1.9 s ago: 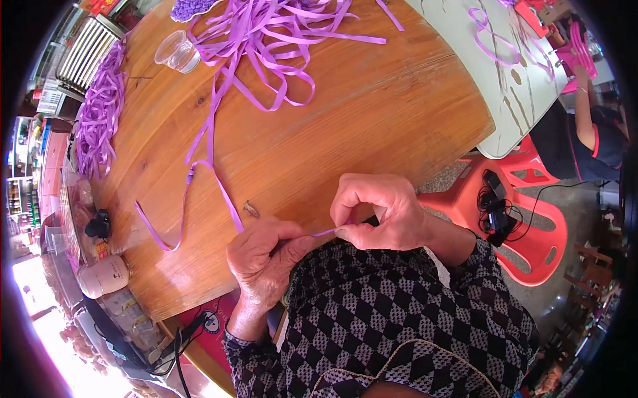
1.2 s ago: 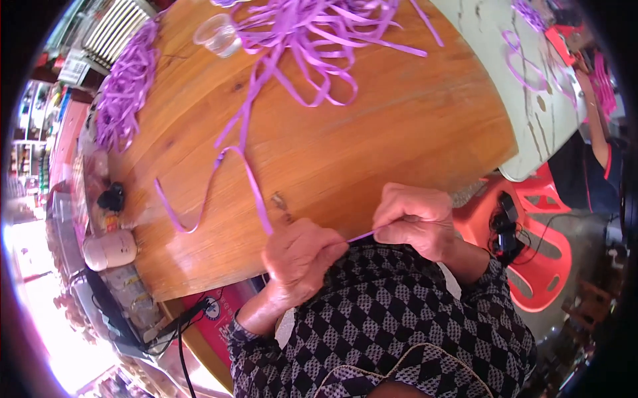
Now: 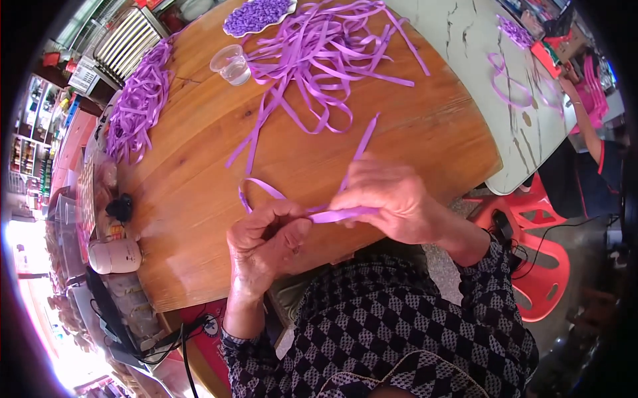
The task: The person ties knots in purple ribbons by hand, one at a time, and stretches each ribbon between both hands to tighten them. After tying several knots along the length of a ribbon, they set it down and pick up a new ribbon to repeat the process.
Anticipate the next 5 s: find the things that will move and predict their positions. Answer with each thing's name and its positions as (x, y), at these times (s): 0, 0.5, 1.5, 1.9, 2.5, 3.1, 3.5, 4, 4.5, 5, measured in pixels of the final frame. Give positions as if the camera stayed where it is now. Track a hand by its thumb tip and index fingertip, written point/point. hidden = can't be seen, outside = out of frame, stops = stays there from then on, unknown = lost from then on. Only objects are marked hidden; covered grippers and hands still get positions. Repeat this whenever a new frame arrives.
purple ribbon with small clasp beads: (271, 191) (274, 194) (335, 217) (338, 219) (335, 215) (333, 203) (340, 209) (330, 211) (347, 209) (352, 203)
left hand: (305, 223)/(303, 215) (319, 221)/(317, 222) (353, 239)/(346, 218) (355, 238)/(334, 193) (332, 214)/(327, 211) (326, 205)/(329, 205) (323, 208)/(342, 201) (299, 209)/(299, 204) (349, 226)/(343, 205) (352, 214)/(346, 201)
right hand: (344, 223)/(327, 202) (354, 216)/(342, 182) (352, 206)/(350, 196) (346, 213)/(340, 209) (343, 223)/(341, 192) (348, 222)/(352, 208) (352, 213)/(352, 210) (364, 213)/(370, 208) (367, 208)/(373, 206) (370, 207)/(374, 201)

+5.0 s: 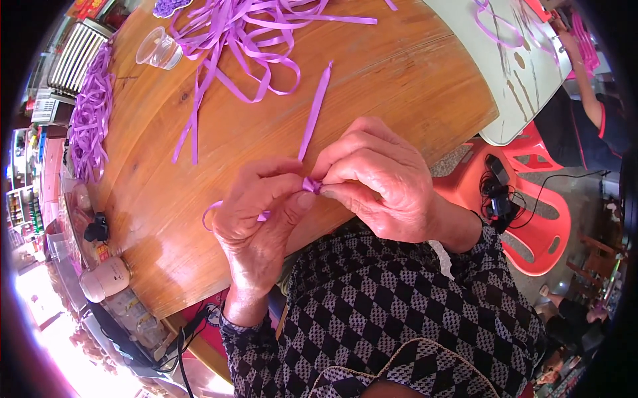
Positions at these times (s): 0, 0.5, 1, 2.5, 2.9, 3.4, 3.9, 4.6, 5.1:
purple ribbon with small clasp beads: (309, 183) (308, 179) (308, 177) (330, 224) (316, 214) (324, 198) (322, 186) (333, 188) (337, 184)
left hand: (311, 195)/(302, 181) (308, 190)/(301, 181) (305, 181)/(303, 177) (318, 195)/(323, 181) (302, 179)/(313, 178) (316, 179)/(319, 177) (322, 184)/(322, 178) (321, 183)/(326, 184) (323, 182)/(322, 187)
right hand: (335, 183)/(335, 179) (333, 184)/(338, 177) (321, 199)/(318, 156) (330, 199)/(327, 180) (334, 200)/(317, 169) (335, 180)/(334, 169) (333, 181)/(340, 167) (336, 193)/(335, 171) (338, 196)/(341, 176)

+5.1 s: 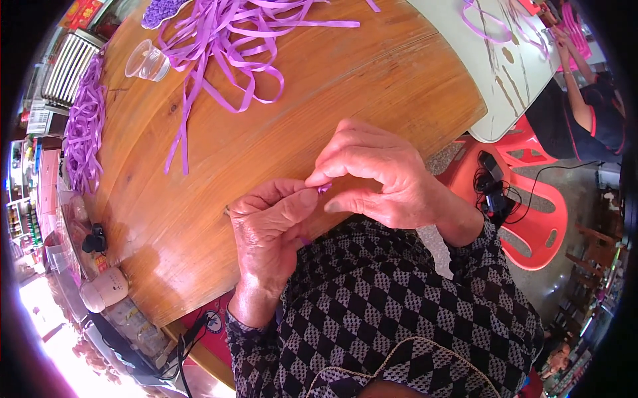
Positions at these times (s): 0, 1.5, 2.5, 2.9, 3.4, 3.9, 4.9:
purple ribbon with small clasp beads: (322, 190) (323, 203) (318, 195) (328, 204) (291, 233) (247, 184) (194, 202)
left hand: (308, 188)/(308, 193) (317, 208)/(314, 203) (314, 201)/(312, 196) (325, 214)/(322, 208) (200, 184)/(223, 179) (136, 182)/(121, 168) (282, 205)/(287, 199)
right hand: (324, 202)/(325, 183) (331, 205)/(335, 193) (329, 195)/(324, 184) (343, 198)/(343, 198) (274, 198)/(249, 186) (328, 166)/(330, 167) (296, 207)/(275, 190)

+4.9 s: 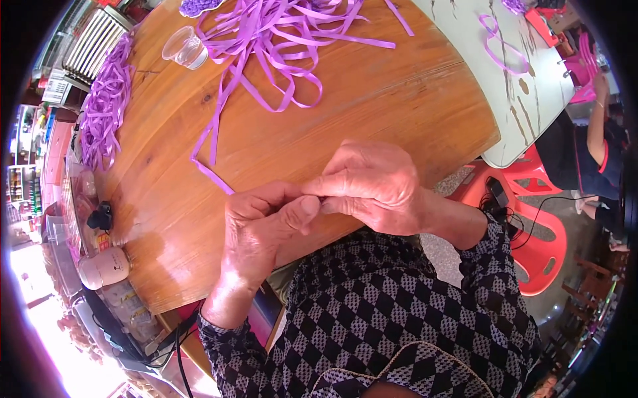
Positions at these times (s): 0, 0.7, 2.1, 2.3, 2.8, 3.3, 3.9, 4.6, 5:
purple ribbon with small clasp beads: (227, 189) (323, 144) (303, 153) (316, 153) (290, 165) (269, 177) (290, 170) stops
left hand: (313, 203)/(317, 198) (135, 231)/(141, 242) (125, 241)/(124, 232) (126, 239)/(129, 232) (122, 239)/(129, 234) (125, 241)/(130, 241) (123, 245)/(125, 230) (116, 238)/(122, 236) (117, 235)/(124, 232)
right hand: (325, 206)/(311, 188) (509, 87)/(505, 82) (486, 98)/(476, 80) (489, 99)/(480, 83) (500, 102)/(493, 85) (501, 102)/(493, 87) (499, 100)/(491, 83) (504, 107)/(502, 92) (501, 109)/(500, 94)

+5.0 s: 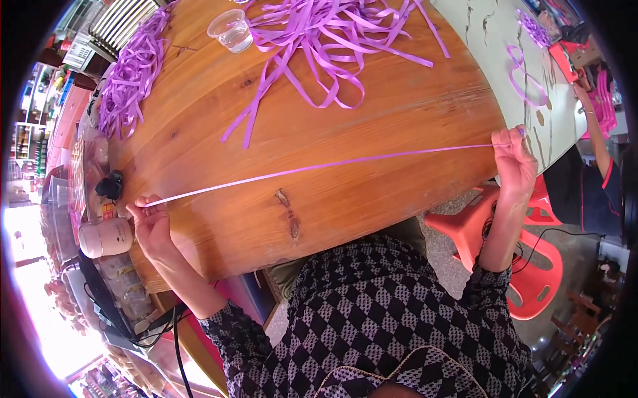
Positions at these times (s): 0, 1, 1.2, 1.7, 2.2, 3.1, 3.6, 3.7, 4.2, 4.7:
purple ribbon with small clasp beads: (324, 166) (343, 202) (342, 201) (344, 202) (342, 198) (346, 201) (346, 195) (346, 194) (346, 194) (338, 193)
left hand: (125, 206)/(133, 205) (341, 218)/(334, 205) (340, 217)/(333, 200) (343, 212)/(340, 194) (337, 209)/(330, 195) (348, 216)/(341, 203) (344, 215)/(342, 203) (347, 215)/(341, 204) (349, 219)/(344, 206) (337, 227)/(346, 206)
right hand: (519, 136)/(519, 122) (355, 197)/(352, 189) (355, 198)/(352, 190) (356, 200)/(359, 192) (359, 196)/(362, 190) (356, 203)/(359, 194) (353, 211)/(359, 200) (354, 208)/(361, 199) (357, 211)/(362, 202) (359, 214)/(360, 208)

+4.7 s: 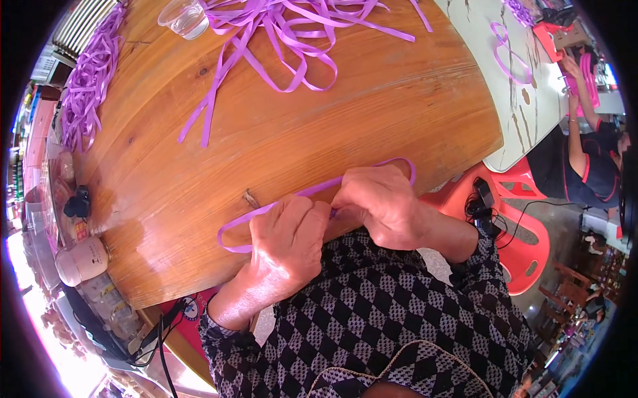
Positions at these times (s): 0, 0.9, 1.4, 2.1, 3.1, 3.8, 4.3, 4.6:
purple ribbon with small clasp beads: (314, 189) (323, 200) (327, 195) (379, 94) (388, 98) (359, 115) (402, 143) (409, 130)
left hand: (315, 228)/(324, 205) (322, 214)/(320, 192) (317, 198)/(316, 194) (290, 152)/(289, 134) (238, 144)/(238, 137) (228, 181)/(234, 171) (312, 266)/(321, 254) (305, 267)/(313, 251)
right hand: (339, 211)/(340, 205) (333, 196)/(331, 199) (338, 189)/(340, 186) (465, 72)/(455, 65) (484, 88)/(473, 81) (446, 96)/(447, 85) (469, 59)/(470, 50) (477, 56)/(476, 52)

